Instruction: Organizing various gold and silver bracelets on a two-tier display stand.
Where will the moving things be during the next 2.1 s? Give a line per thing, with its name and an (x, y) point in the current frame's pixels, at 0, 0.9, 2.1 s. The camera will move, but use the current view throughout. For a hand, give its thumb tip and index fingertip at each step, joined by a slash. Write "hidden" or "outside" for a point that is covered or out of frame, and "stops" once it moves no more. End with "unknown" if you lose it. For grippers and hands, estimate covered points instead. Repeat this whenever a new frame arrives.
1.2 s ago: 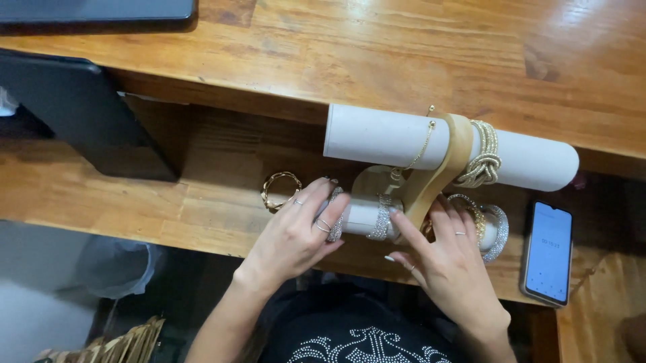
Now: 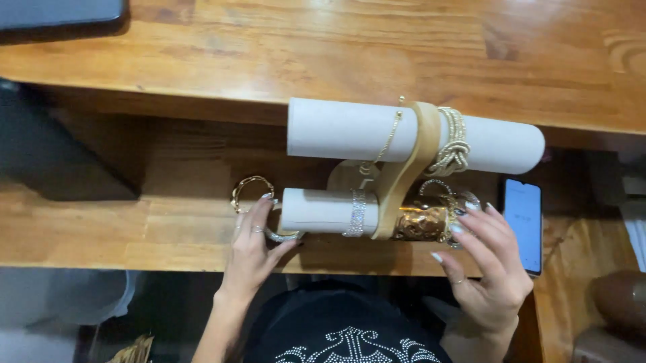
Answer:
silver rhinestone bangle: (466, 214) (471, 225) (493, 210)
left hand: (297, 241)/(270, 202) (307, 223)/(303, 192) (308, 221)/(300, 189)
right hand: (438, 252)/(454, 228) (442, 242)/(469, 199) (502, 223)/(496, 201)

